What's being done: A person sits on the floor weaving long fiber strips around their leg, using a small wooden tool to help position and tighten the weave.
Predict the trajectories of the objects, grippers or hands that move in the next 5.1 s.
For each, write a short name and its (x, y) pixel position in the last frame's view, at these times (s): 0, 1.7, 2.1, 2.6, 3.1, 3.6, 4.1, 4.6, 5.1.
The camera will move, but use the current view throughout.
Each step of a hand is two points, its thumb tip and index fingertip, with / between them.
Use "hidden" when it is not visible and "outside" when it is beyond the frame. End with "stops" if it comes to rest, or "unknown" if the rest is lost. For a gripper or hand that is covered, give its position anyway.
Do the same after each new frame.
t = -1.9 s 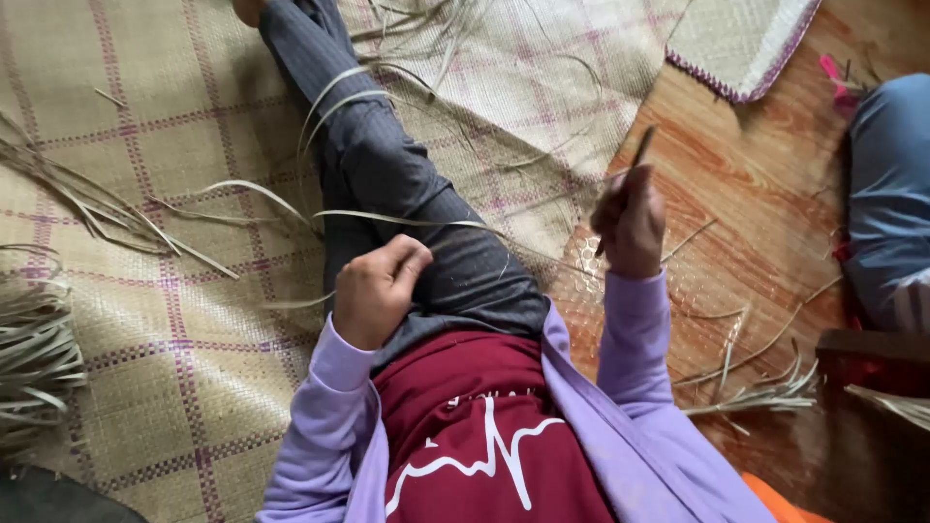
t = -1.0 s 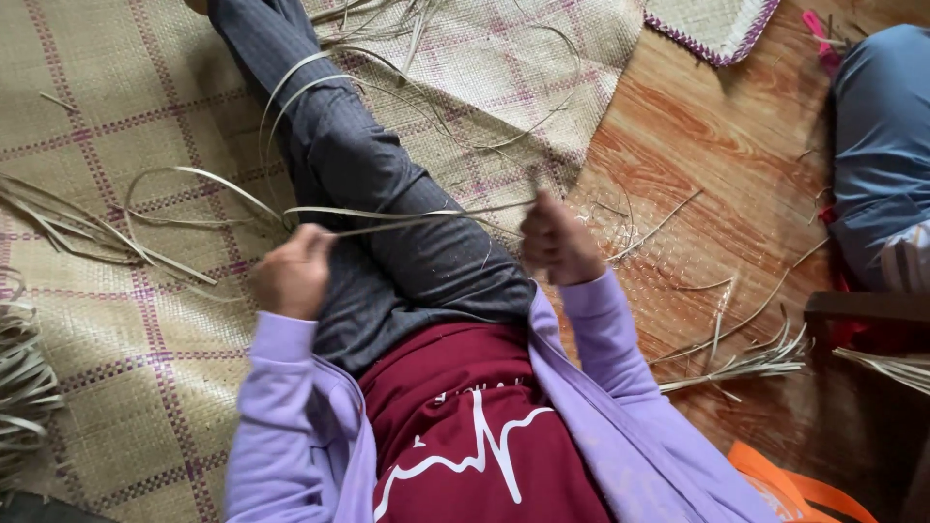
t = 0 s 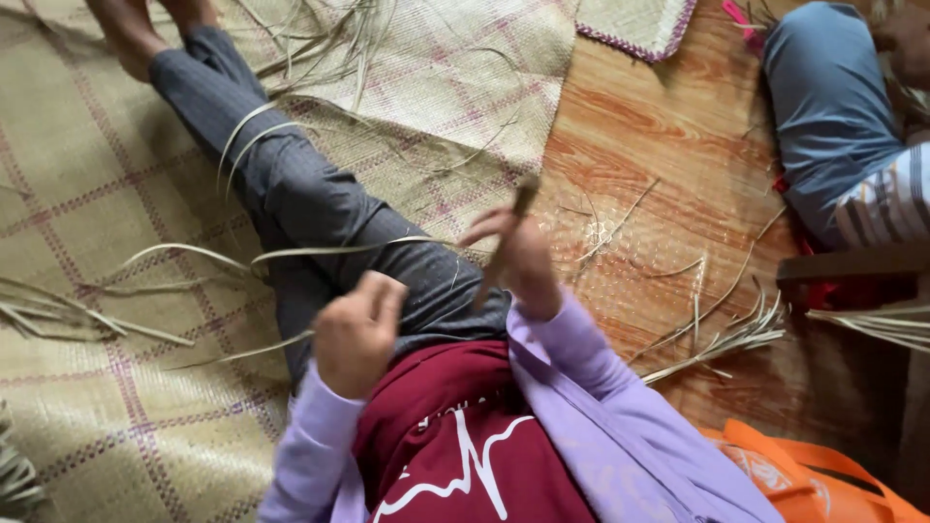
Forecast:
small flat wooden tool: (504, 244) hidden (411, 250) (521, 204) (589, 169) (543, 170) (685, 158) (535, 214) (571, 199)
long pale fiber strip: (291, 341) (200, 319) (396, 268) (375, 276) (304, 284) (350, 281) (415, 256) (437, 243) (341, 234)
long pale fiber strip: (349, 248) (349, 248) (349, 248) (349, 248) (349, 248) (349, 248) (319, 237) (359, 211) (375, 236)
long pale fiber strip: (241, 123) (241, 123) (241, 123) (241, 123) (241, 123) (241, 123) (252, 168) (295, 185) (331, 198)
long pale fiber strip: (257, 137) (257, 137) (257, 137) (257, 137) (257, 137) (257, 137) (269, 169) (316, 181) (348, 199)
left hand: (400, 291)/(390, 301) (349, 303)/(344, 293) (380, 289)/(380, 294) (316, 325)/(321, 324) (214, 335)/(227, 339) (325, 310)/(331, 299) (355, 283)/(353, 284) (368, 265)/(369, 266) (315, 282)/(288, 264)
right hand: (478, 254)/(479, 260) (443, 227)/(431, 229) (417, 253)/(407, 268) (519, 168)/(521, 203) (601, 136)/(602, 172) (525, 174)/(522, 168) (669, 145)/(674, 146) (506, 223)/(505, 225) (552, 194)/(557, 198)

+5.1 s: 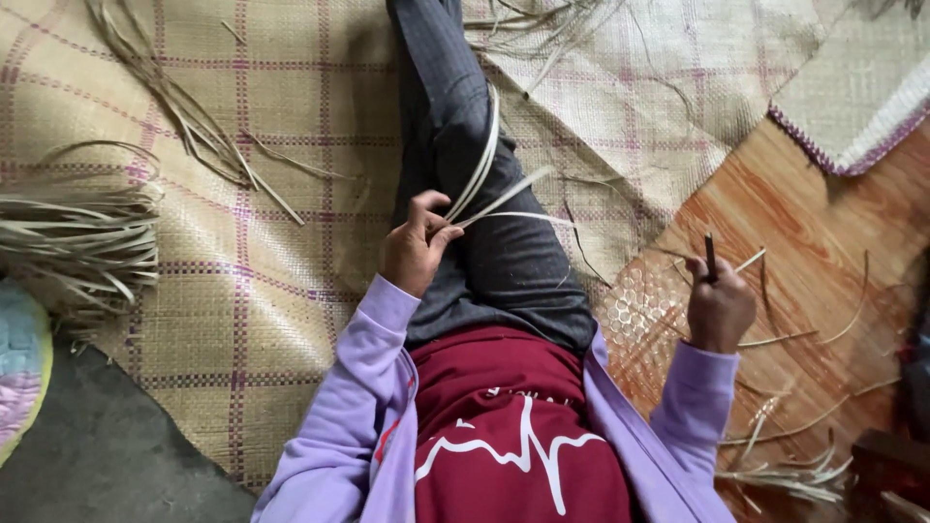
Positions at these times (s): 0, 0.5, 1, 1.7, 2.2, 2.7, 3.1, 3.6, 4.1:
small flat wooden tool: (712, 270) (593, 263) (572, 226) (531, 231) (676, 166) (577, 203) (605, 235) (660, 179) (547, 202)
long pale fiber strip: (501, 199) (552, 217) (531, 246) (525, 261) (501, 245) (553, 228) (540, 224) (578, 218) (537, 173)
long pale fiber strip: (516, 215) hidden hidden hidden (510, 290) hidden hidden hidden hidden
long pale fiber strip: (481, 163) (535, 181) (518, 177) (504, 194) (444, 222) (439, 199) stops
long pale fiber strip: (485, 170) (540, 189) hidden hidden (481, 259) hidden hidden hidden hidden
left hand: (457, 229)/(445, 203) (512, 250)/(504, 245) (521, 251)/(518, 256) (520, 269)/(515, 281) (415, 289)/(424, 280) (539, 246)/(538, 248) (535, 230)/(541, 246) (517, 269)/(518, 276) (511, 226)/(521, 241)
right hand: (696, 257)/(697, 263) (586, 251)/(565, 250) (545, 218)/(556, 229) (533, 214)/(547, 234) (681, 128)/(679, 169) (568, 170)/(579, 201) (587, 223)/(577, 228) (663, 137)/(651, 147) (529, 199)/(529, 209)

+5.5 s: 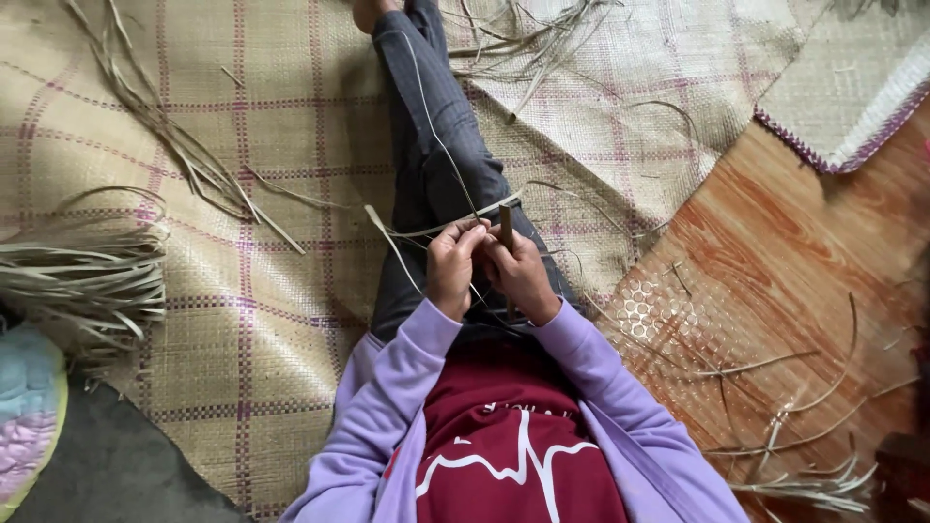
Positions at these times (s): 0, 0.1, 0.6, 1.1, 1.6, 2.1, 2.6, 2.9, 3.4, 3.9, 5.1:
small flat wooden tool: (507, 254) (506, 251) (491, 251) (505, 257) (543, 242) (573, 216) (745, 161) (836, 189) (561, 262) (625, 214) (604, 225)
long pale fiber strip: (462, 189) (463, 185) (455, 197) (472, 177) (533, 200) (551, 225) (588, 244) (598, 198) (534, 271) (560, 272) (527, 282)
left hand: (481, 227)/(483, 223) (480, 218)/(483, 215) (447, 157)/(454, 155) (459, 96)/(465, 104) (516, 225)/(508, 229) (535, 264)/(526, 270) (506, 304)/(501, 311) (495, 276)/(497, 285) (526, 281)/(522, 281) (510, 327)/(510, 337) (462, 349)/(466, 346)
right hand: (486, 237)/(479, 246) (483, 236)/(477, 244) (471, 247)/(465, 251) (486, 240)/(477, 245) (527, 209)/(517, 205) (578, 183)/(567, 184) (778, 121)/(771, 120) (868, 141)/(819, 141) (542, 228)/(552, 268) (624, 176)/(628, 216) (616, 184)/(623, 200)

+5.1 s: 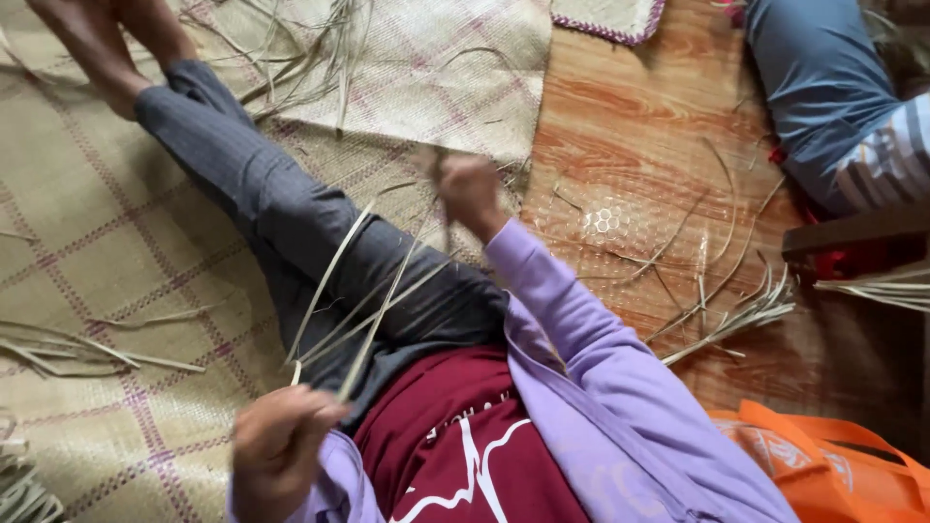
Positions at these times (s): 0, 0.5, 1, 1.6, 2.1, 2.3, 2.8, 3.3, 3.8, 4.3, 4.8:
small flat wooden tool: (443, 200) (403, 256) (439, 227) (371, 281) (397, 279) (412, 266) (535, 212) (372, 279) (428, 262) (395, 266) (434, 278)
long pale fiber strip: (387, 302) (346, 247) (385, 232) (361, 282) (366, 288) (366, 274) (378, 252) (385, 245) (353, 276) hidden hidden
long pale fiber strip: hidden hidden hidden hidden hidden hidden hidden hidden hidden (337, 302) (352, 277)
left hand: (336, 416)/(336, 413) (327, 285)/(336, 289) (316, 299)/(323, 302) (355, 288)/(354, 295) (347, 292)/(351, 304) (326, 297)/(330, 303) (230, 326)/(236, 325) (352, 292)/(356, 301) (275, 321)/(283, 324) (298, 295)/(295, 274) (349, 292)/(353, 300)
right hand: (429, 160)/(447, 169) (401, 245)/(406, 254) (425, 192)/(419, 240) (367, 275)/(380, 300) (386, 258)/(401, 289) (406, 242)/(419, 271) (530, 160)/(536, 197) (368, 275)/(379, 305) (422, 226)/(442, 263) (393, 265)/(399, 285) (423, 279)/(420, 277)

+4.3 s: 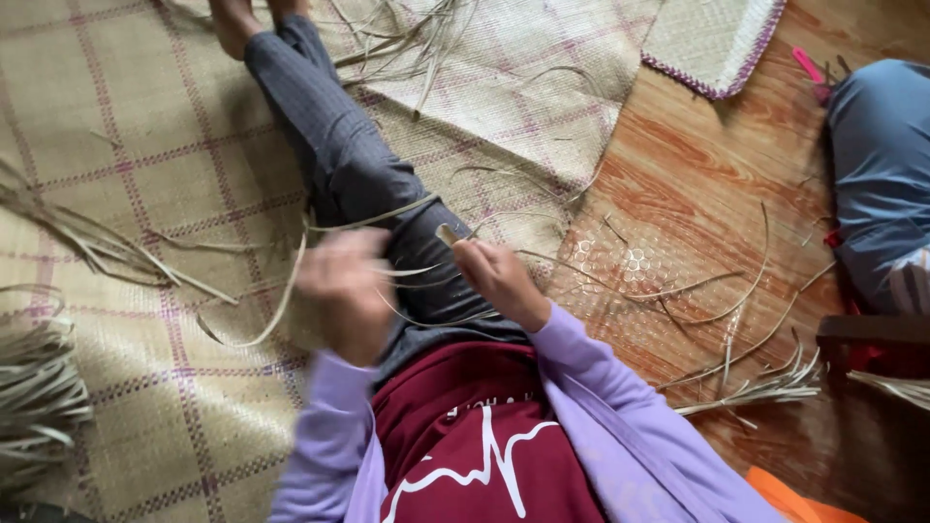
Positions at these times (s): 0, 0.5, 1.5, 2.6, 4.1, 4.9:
small flat wooden tool: (462, 254) (500, 273) (465, 265) (598, 166) (520, 153) (548, 184)
long pale fiber strip: (400, 272) (427, 251) (445, 280) (424, 237) (470, 265) (470, 219)
left hand: (367, 255)/(371, 236) (422, 264)/(422, 273) (453, 286)/(450, 297) (406, 284)/(420, 289) (460, 311)/(461, 319) (440, 273)/(437, 276)
right hand: (462, 252)/(459, 273) (489, 272)/(487, 269) (442, 248)/(458, 269) (582, 130)/(582, 140) (519, 125)/(509, 123) (554, 148)/(529, 170)

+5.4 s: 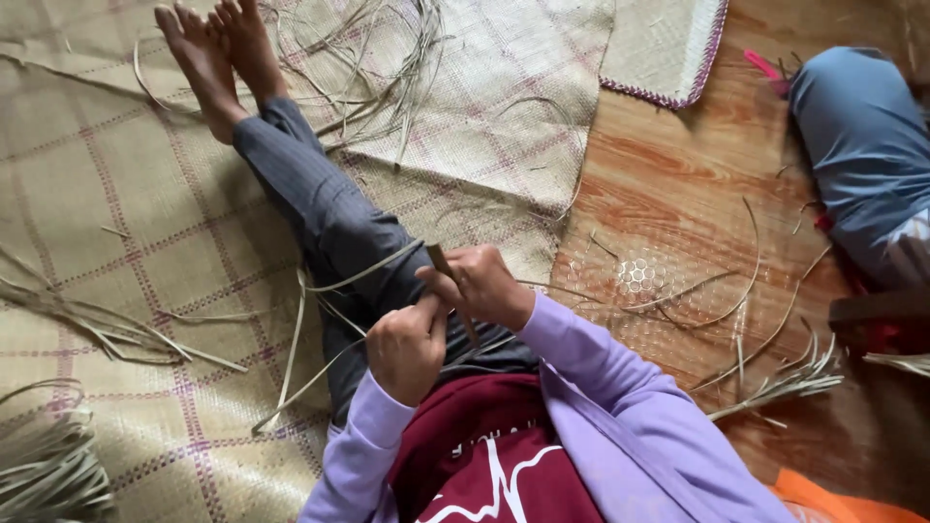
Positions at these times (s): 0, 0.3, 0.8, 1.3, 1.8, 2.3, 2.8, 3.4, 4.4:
small flat wooden tool: (453, 295) (479, 234) (513, 183) (447, 266) (529, 175) (428, 295) (465, 289) (470, 278) (522, 271)
long pale fiber strip: (436, 299) (456, 300) (415, 296) (437, 308) (415, 315) (407, 284) (401, 293) (411, 291) (394, 291)
left hand: (445, 307)/(441, 315) (444, 345)/(445, 354) (391, 342)/(394, 353) (433, 339)/(430, 345) (375, 386)/(379, 386) (399, 302)/(400, 313) (358, 314)/(360, 319) (370, 316)/(376, 319) (273, 338)/(273, 336)
right hand: (422, 273)/(450, 288) (458, 203)/(480, 221) (501, 152)/(501, 170) (421, 237)/(448, 260) (514, 150)/(522, 168) (422, 292)/(428, 310) (454, 256)/(472, 285) (458, 252)/(456, 266) (512, 234)/(517, 265)

